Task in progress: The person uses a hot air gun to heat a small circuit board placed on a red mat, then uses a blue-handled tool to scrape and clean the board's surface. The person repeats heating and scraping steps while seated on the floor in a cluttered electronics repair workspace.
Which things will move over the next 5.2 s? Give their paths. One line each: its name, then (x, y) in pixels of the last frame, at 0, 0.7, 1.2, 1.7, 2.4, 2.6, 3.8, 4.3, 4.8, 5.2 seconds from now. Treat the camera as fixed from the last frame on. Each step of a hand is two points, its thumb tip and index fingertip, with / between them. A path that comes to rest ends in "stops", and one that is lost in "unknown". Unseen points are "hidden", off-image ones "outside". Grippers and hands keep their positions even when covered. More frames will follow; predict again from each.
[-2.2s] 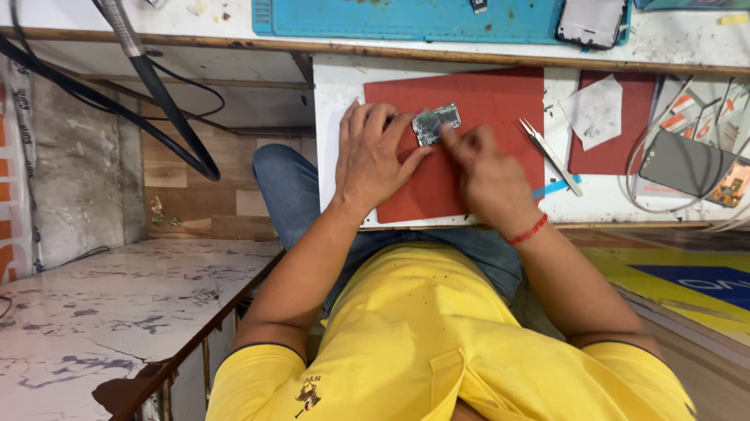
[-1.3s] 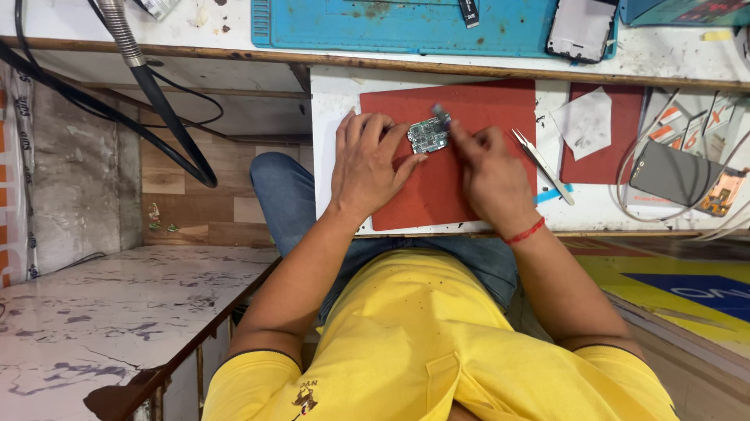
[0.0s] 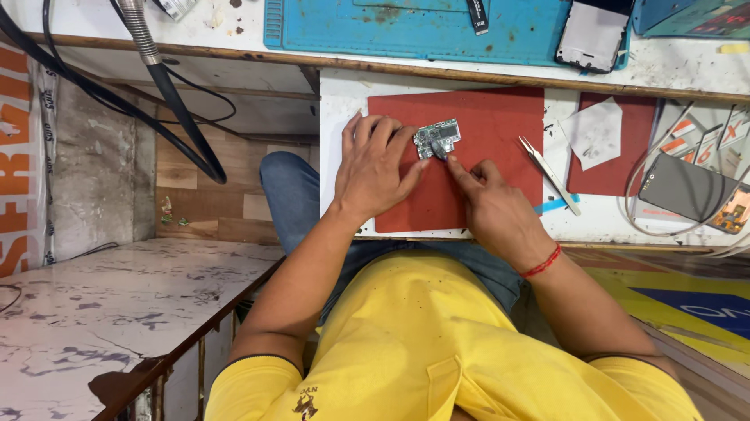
purple toothbrush: (445, 157) (440, 135) (456, 120) (456, 117) (446, 122) (445, 124) (459, 119) (441, 123) (441, 143) (436, 129)
right hand: (472, 188)/(449, 150) (461, 180)/(443, 144) (472, 170)/(449, 137) (474, 166)/(452, 135) (469, 166)/(444, 134) (469, 165)/(449, 131) (479, 168)/(456, 131) (468, 169)/(445, 136) (464, 180)/(447, 141) (456, 174)/(439, 137)

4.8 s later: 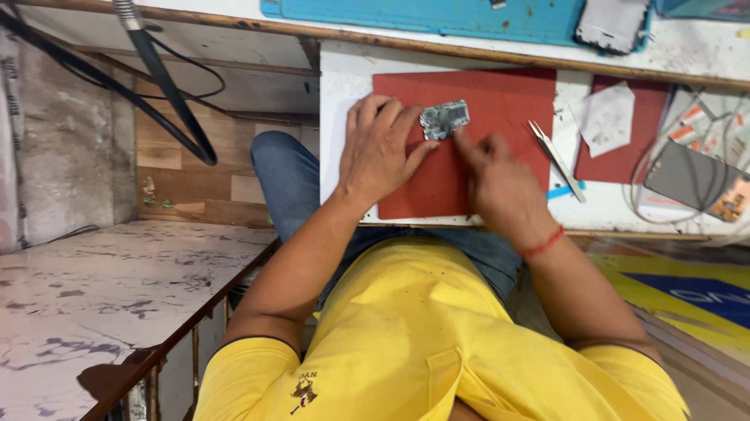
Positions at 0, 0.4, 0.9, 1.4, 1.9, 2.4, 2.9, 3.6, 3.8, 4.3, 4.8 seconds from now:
purple toothbrush: (452, 129) (448, 114) (459, 109) (467, 98) (466, 100) (463, 115) (455, 138) (440, 130) (443, 129) (448, 134) (449, 126)
right hand: (474, 167)/(458, 126) (466, 161)/(450, 122) (481, 150)/(460, 116) (481, 144)/(461, 112) (490, 151)/(465, 116) (491, 155)/(465, 121) (493, 164)/(468, 129) (473, 166)/(451, 129) stops

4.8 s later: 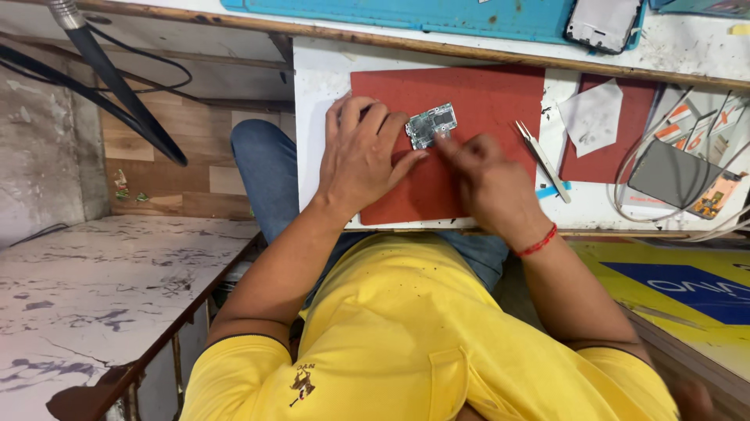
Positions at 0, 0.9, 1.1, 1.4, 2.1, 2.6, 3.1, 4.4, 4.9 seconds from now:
small green circuit board: (430, 125) (404, 122) (403, 127) (407, 127) (404, 127) (416, 131) (428, 135) (435, 136) (433, 145)
purple toothbrush: (434, 133) (390, 125) (404, 125) (397, 146) (402, 132) (403, 142) (420, 157) (435, 141) (496, 149)
black hot air gun with hose: (64, 13) (64, 13) (64, 13) (64, 13) (64, 13) (64, 13) (64, 13) (64, 13) (224, 89)
left hand: (422, 157)/(402, 118) (410, 157)/(390, 117) (410, 158)/(389, 118) (411, 159)/(391, 119) (406, 157)/(388, 118) (414, 159)/(397, 118) (416, 158)/(402, 120) (415, 161)/(401, 122) (164, 6)/outside
right hand: (462, 170)/(438, 136) (454, 156)/(424, 126) (461, 160)/(431, 131) (458, 170)/(431, 140) (456, 162)/(428, 129) (455, 168)/(428, 134) (457, 169)/(433, 137) (448, 172)/(429, 134) (498, 154)/(500, 132)

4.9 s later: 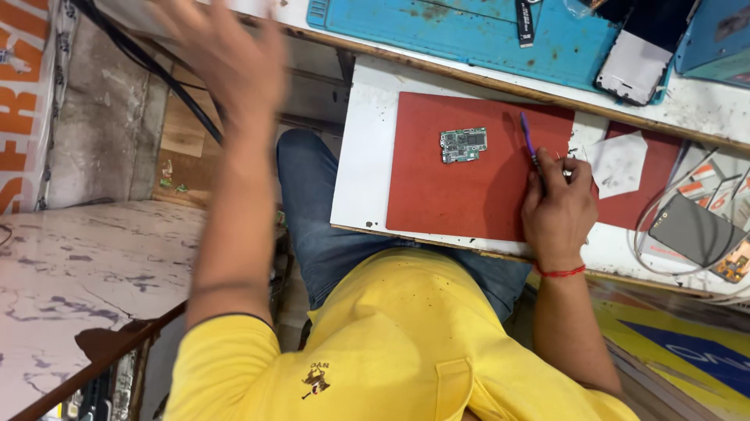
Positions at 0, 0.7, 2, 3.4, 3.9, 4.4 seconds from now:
purple toothbrush: (533, 156) (608, 182) stops
black hot air gun with hose: (304, 71) (429, 150) (402, 175) (383, 168) (381, 163) (377, 164)
left hand: (267, 5)/outside (428, 167)/(416, 120) (426, 166)/(420, 150) (415, 163)/(409, 151) (415, 167)/(409, 151) (409, 169)/(404, 155)
right hand: (533, 172)/(538, 151) (487, 186)/(516, 146) (505, 164)/(506, 135) (484, 164)/(487, 135) stops

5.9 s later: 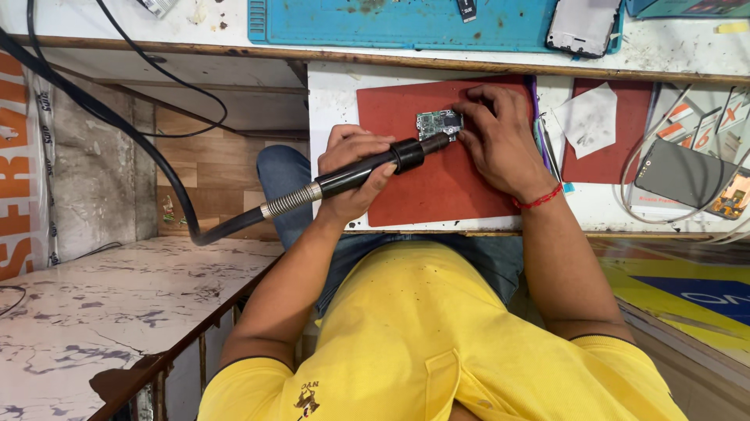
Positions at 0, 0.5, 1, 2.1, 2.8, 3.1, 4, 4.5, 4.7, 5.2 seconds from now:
black hot air gun with hose: (366, 171) (364, 163) (362, 157) (381, 139) (390, 132) (398, 130) (397, 144) (395, 136) (397, 142) (390, 141)
left hand: (391, 159)/(382, 142) (394, 160)/(384, 143) (395, 158)/(386, 140) (402, 131)/(399, 119) (416, 127)/(407, 111) (420, 127)/(411, 113) (420, 137)/(412, 121) (418, 130)/(409, 117) (419, 133)/(413, 123) (415, 124)/(408, 114)
right hand: (463, 135)/(459, 106) (466, 133)/(463, 102) (466, 134)/(464, 104) (495, 119)/(497, 83) (502, 120)/(497, 85) (501, 116)/(493, 84) (493, 123)/(488, 90) (496, 124)/(487, 90) (495, 124)/(487, 90) (491, 119)/(488, 88)

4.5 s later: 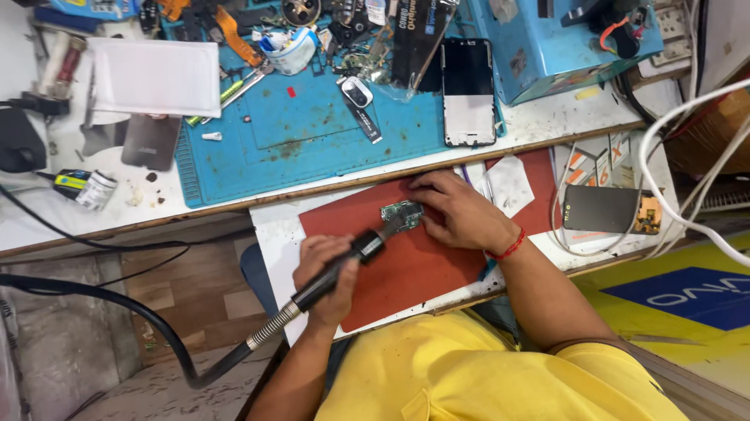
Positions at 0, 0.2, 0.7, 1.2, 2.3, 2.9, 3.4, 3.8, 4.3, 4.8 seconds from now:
black hot air gun with hose: (337, 269) (342, 271) (335, 273) (330, 270) (336, 259) (328, 268) (341, 281) (335, 292) (328, 291) (337, 302)
left hand: (356, 259)/(346, 246) (358, 260)/(352, 248) (352, 252)/(345, 242) (350, 260)/(345, 249) (354, 247)/(351, 240) (346, 260)/(339, 248) (360, 278)/(350, 263) (347, 276)/(341, 265) (353, 282)/(342, 268) (359, 291)/(348, 278)
right hand: (428, 220)/(410, 196) (426, 221)/(409, 196) (422, 217)/(410, 194) (422, 221)/(412, 198) (427, 237)/(416, 214) (434, 217)/(424, 193) (442, 229)/(429, 208) (420, 234)/(409, 212) stops

